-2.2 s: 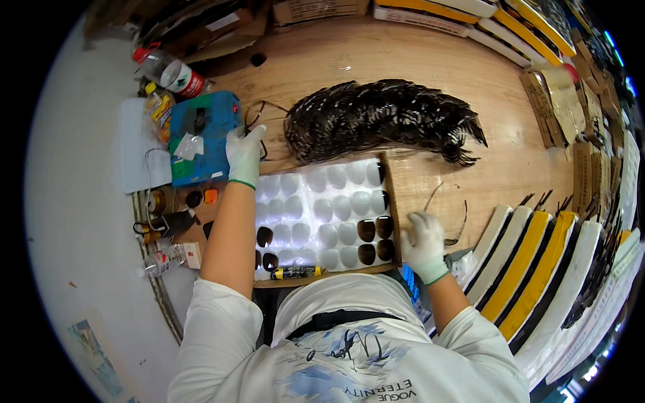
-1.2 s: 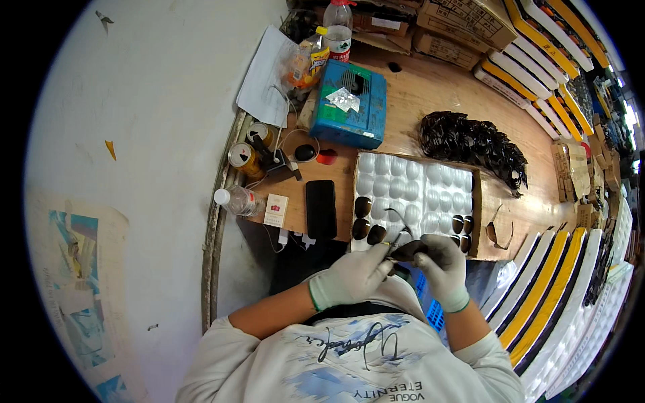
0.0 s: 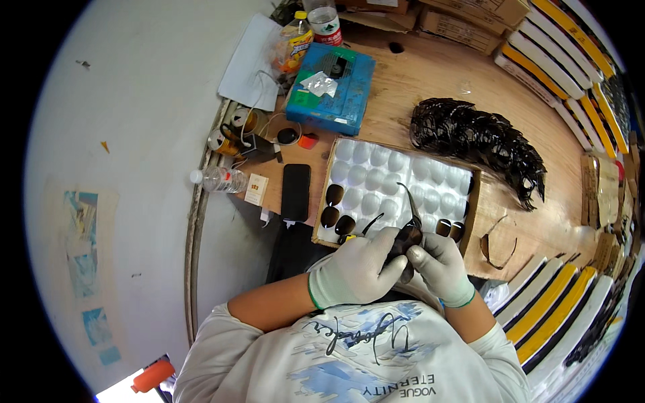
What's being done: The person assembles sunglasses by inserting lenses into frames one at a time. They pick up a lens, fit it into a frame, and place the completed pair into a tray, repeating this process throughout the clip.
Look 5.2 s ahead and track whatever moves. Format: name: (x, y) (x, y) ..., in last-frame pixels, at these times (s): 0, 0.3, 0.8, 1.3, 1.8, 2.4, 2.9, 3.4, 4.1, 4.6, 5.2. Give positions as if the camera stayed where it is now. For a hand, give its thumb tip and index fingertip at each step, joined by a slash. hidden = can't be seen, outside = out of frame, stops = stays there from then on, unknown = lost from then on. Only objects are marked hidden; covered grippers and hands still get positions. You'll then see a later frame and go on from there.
dark sunglasses frame: (405, 247) (394, 261) (372, 259) (323, 273) (365, 274) (496, 234) (417, 272) (325, 287) (338, 295) (398, 289) (477, 246)
dark tinted lens: (408, 239) (395, 260) (384, 270) (334, 281) (374, 284) (484, 248) hidden hidden hidden hidden hidden
dark tinted lens: (443, 228) (443, 228) (443, 228) (443, 228) (443, 228) (426, 238) (394, 256) (318, 265) (335, 284) (396, 275) hidden
left hand: (399, 263)/(401, 228) (379, 278)/(380, 256) (313, 188)/(305, 161) (316, 188)/(308, 164) (321, 177)/(306, 154) (446, 237)/(441, 223) (401, 268)/(399, 252) (307, 266)/(323, 257) (319, 289)/(333, 285) (382, 288)/(388, 278) (407, 126)/(387, 111)
right hand: (409, 249)/(404, 260) (393, 267)/(397, 242) (393, 284)/(400, 268) (342, 296)/(349, 286) (377, 296)/(387, 286) (473, 263)/(500, 224) (412, 286)/(420, 265) (337, 304)/(333, 296) (344, 312)/(339, 306) (377, 301)/(390, 276) (476, 256)/(476, 250)

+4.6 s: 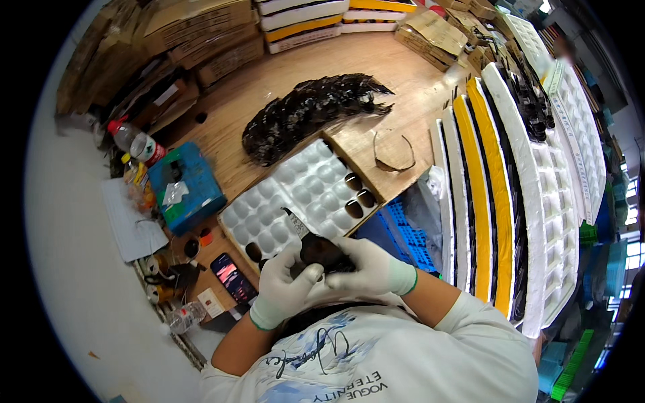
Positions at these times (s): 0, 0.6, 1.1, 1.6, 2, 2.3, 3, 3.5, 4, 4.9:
dark sunglasses frame: (324, 256) (383, 174) (388, 164) stops
dark sunglasses frame: hidden (239, 158) (246, 222) (228, 283) (266, 281) (276, 288) (304, 272) (373, 200) (378, 150) (271, 284)
dark tinted lens: hidden hidden hidden hidden (273, 268) (279, 272) (303, 262) (377, 210) (388, 168) hidden
dark tinted lens: (354, 181) (354, 181) (354, 181) (354, 181) (354, 181) (354, 181) (354, 181) (354, 181) (353, 184) (259, 280)
left hand: (321, 268)/(321, 258) (251, 160)/(231, 165) (255, 233)/(254, 230) (234, 298)/(238, 290) (260, 296)/(269, 290) (270, 307)/(277, 303) (303, 284)/(302, 275) (353, 187)/(348, 186) (358, 192)/(345, 184) (258, 286)/(266, 283)
right hand: (332, 279)/(321, 256) (392, 179)/(388, 176) (287, 247)/(284, 240) (261, 264)/(257, 256) (277, 270)/(273, 261) (286, 276)/(288, 287) (314, 276)/(318, 278) (387, 208)/(384, 200) (387, 172)/(379, 139) (287, 294)/(289, 295)

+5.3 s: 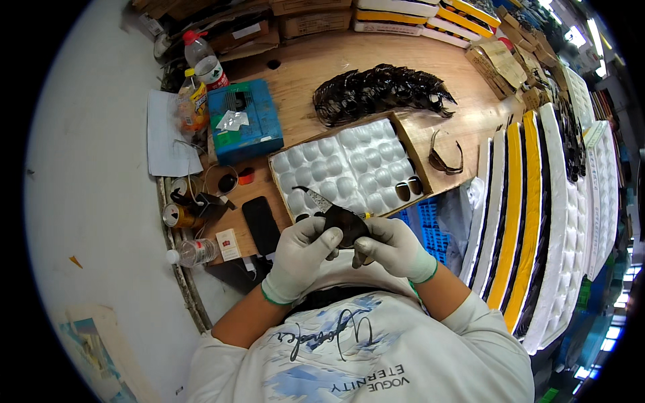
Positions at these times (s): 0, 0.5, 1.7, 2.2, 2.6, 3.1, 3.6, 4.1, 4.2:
dark sunglasses: (439, 165) (439, 165) (431, 165) (570, 123) (574, 182) (570, 181) hidden hidden hidden
dark sunglasses frame: (441, 161) (441, 161) (431, 162) (570, 122) (574, 180) (570, 179) hidden hidden hidden
dark sunglasses frame: (345, 227) (370, 231) (432, 163) (571, 122) (573, 179) (570, 179) hidden hidden hidden
dark sunglasses frame: hidden hidden hidden hidden hidden hidden (319, 117) (286, 114) (289, 153)
dark tinted lens: (337, 220) (365, 221) hidden hidden hidden hidden hidden hidden hidden
yellow and black utility knife: hidden hidden (374, 207) hidden hidden hidden (359, 207) stops
left hand: (338, 232)/(342, 229) (362, 245)/(362, 235) (369, 217)/(367, 207) (383, 218)/(385, 210) (416, 212)/(415, 205) (409, 200)/(408, 194) (320, 110)/(314, 115) (304, 125)/(294, 120) (299, 156)/(296, 146)
right hand: (358, 242)/(354, 245) (369, 251)/(361, 227) (434, 173)/(433, 168) (569, 140)/(568, 123) (573, 194)/(575, 180) (571, 192)/(570, 177) (545, 170)/(536, 144) (326, 229)/(326, 218) (327, 229)/(326, 219)

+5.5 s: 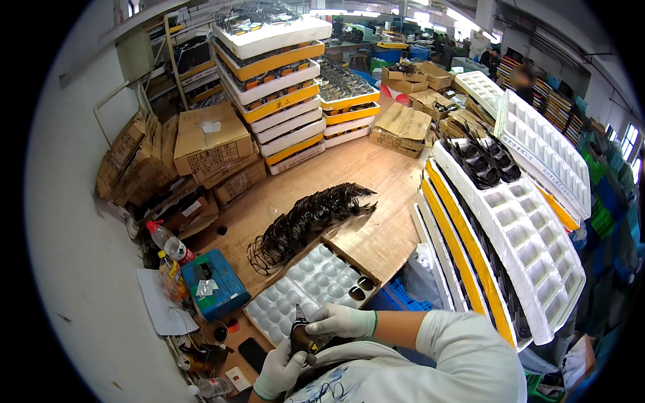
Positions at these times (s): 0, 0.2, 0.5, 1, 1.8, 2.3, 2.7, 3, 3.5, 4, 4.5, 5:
dark sunglasses frame: (303, 341) (298, 345) (293, 348) (302, 346) (368, 265) (361, 245) (322, 298) (294, 330) (293, 341) (292, 347) (307, 328) (357, 262)
dark tinted lens: (301, 338) (297, 341) (290, 344) (299, 342) (369, 271) (365, 262) hidden hidden hidden hidden hidden hidden
dark tinted lens: (357, 293) (357, 293) (357, 293) (357, 293) (358, 294) (359, 295) (314, 315) (290, 333) (285, 337) (292, 331) (298, 324) hidden
left hand: (301, 352)/(306, 346) (301, 357)/(304, 352) (294, 362)/(301, 360) (300, 357)/(307, 357) (353, 278)/(348, 280) (361, 301)/(352, 294) (313, 317)/(308, 310) (283, 337)/(283, 332) (279, 339)/(288, 337) (281, 341)/(288, 344) (305, 335)/(303, 331) (264, 271)/(254, 272)
right hand: (307, 327)/(307, 336) (302, 332)/(305, 343) (301, 337)/(297, 348) (308, 340)/(312, 348) (384, 271)/(381, 268) (369, 264)/(360, 244) (340, 307)/(328, 299) (303, 340)/(298, 339) (305, 349)/(305, 348) (307, 356)/(309, 349) (314, 340)/(319, 334) (367, 277)/(359, 270)

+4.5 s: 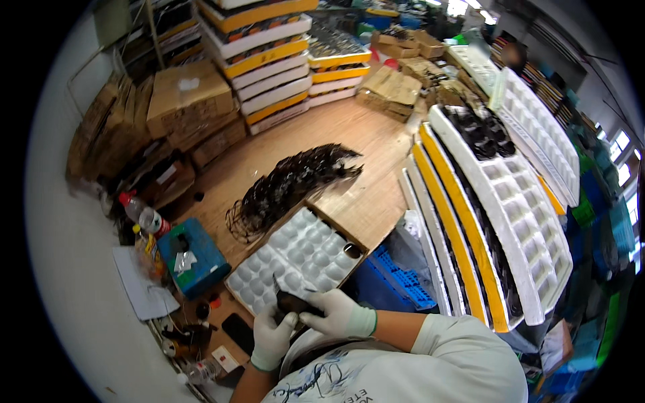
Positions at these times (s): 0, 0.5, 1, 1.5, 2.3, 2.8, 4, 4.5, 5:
dark sunglasses frame: (296, 305) (343, 228) (362, 222) stops
dark sunglasses frame: hidden hidden (222, 242) (260, 353) (280, 318) (288, 324) (348, 272) (355, 216) (350, 229)
dark tinted lens: (274, 320) (274, 320) (274, 320) (271, 325) (278, 310) (288, 318) (356, 268) (363, 218) (356, 242)
dark tinted lens: (352, 250) (352, 250) (352, 250) (352, 250) (352, 250) (352, 250) (352, 250) (331, 266) (303, 286)
left hand: (294, 313)/(291, 307) (244, 238)/(234, 240) (226, 249)/(224, 250) (264, 359)/(262, 351) (276, 322)/(281, 319) (284, 333)/(290, 330) (339, 289)/(339, 282) (350, 261)/(346, 251) (340, 246)/(345, 247)
right hand: (304, 318)/(309, 310) (354, 244)/(346, 236) (344, 249)/(340, 238) (283, 327)/(278, 319) (289, 309)/(278, 293) (292, 308)/(295, 315) (349, 280)/(344, 266) (362, 230)/(358, 226) (352, 258)/(346, 227)

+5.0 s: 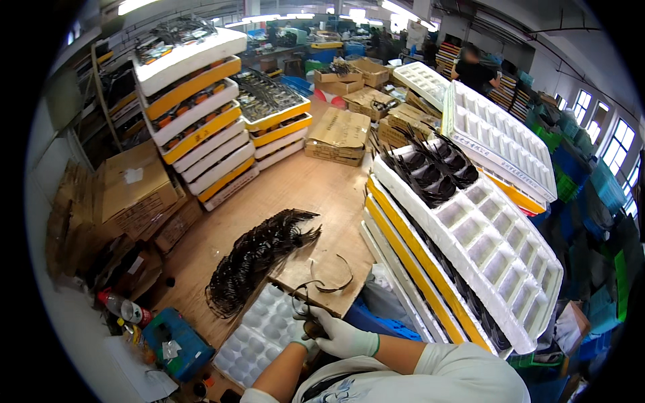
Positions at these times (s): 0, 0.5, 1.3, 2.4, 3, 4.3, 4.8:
dark sunglasses frame: (307, 314) (255, 389) outside (331, 288) (329, 282) stops
dark tinted lens: (281, 364) (253, 391) (261, 396) hidden hidden hidden hidden
white lens separator sheet: (257, 338) (257, 338) (257, 338) (257, 338) (266, 341) (258, 373) (311, 327)
yellow and black utility knife: hidden hidden hidden (300, 376) (305, 374) (286, 377) (287, 377)
left hand: (313, 314)/(318, 313) (253, 395)/(254, 390) (258, 402)/(263, 401) (297, 381)/(288, 380) (301, 383)/(296, 379) (288, 395)/(265, 380) (283, 380)/(271, 371)
right hand: (317, 338)/(306, 309) (273, 399)/(267, 388) outside/(281, 402) (338, 291)/(337, 288) (314, 342)/(313, 336) (286, 397)/(284, 388) (338, 327)/(336, 314)

